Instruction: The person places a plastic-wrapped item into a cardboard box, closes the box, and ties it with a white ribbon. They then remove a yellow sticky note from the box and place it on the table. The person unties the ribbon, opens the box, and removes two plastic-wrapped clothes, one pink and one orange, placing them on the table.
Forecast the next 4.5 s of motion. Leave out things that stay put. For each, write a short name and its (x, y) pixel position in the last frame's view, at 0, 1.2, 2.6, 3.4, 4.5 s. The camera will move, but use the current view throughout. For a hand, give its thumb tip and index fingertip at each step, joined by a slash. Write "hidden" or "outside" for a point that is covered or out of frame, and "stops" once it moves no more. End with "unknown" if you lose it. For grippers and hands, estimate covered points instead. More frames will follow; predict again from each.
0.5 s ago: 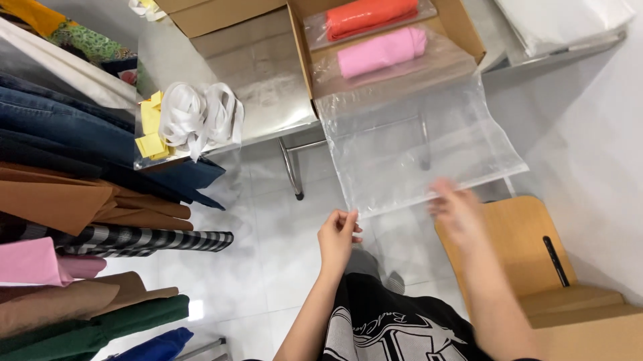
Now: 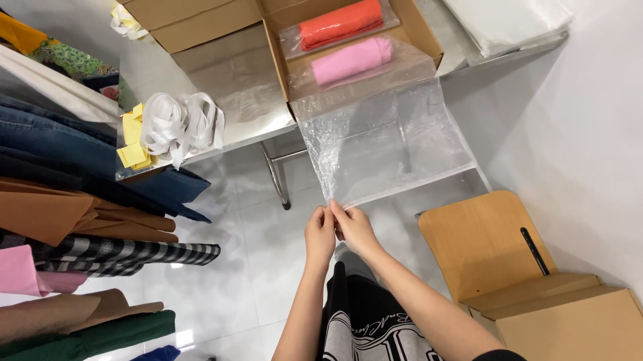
clear plastic zip bag: (377, 125) (369, 141) (377, 124) (399, 102) (402, 127)
rolled pink garment: (351, 61) (351, 61) (351, 61) (351, 61) (345, 77)
left hand: (329, 208)/(337, 223) (302, 203)/(300, 205) (314, 169)/(325, 148) (308, 135)/(320, 71) (274, 6)/outside
right hand: (331, 203)/(332, 224) (467, 178)/(463, 196) (431, 169)/(425, 166) (351, 90)/(346, 84) (358, 80)/(355, 74)

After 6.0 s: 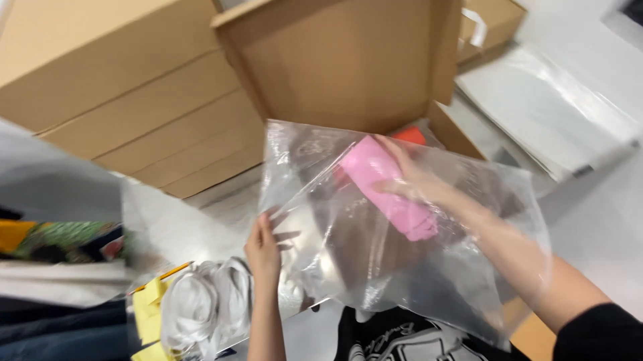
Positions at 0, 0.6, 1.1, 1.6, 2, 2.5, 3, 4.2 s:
clear plastic zip bag: (397, 229) (359, 199) (365, 210) stops
rolled pink garment: (389, 189) (530, 182) (523, 231) outside outside outside outside outside
left hand: (262, 217)/(276, 208) (255, 226)/(271, 218) (256, 260)/(252, 244) outside outside outside outside outside
right hand: (367, 189)/(377, 133) (517, 166)/(547, 142) (535, 207)/(505, 211) outside/(519, 323) outside outside outside outside

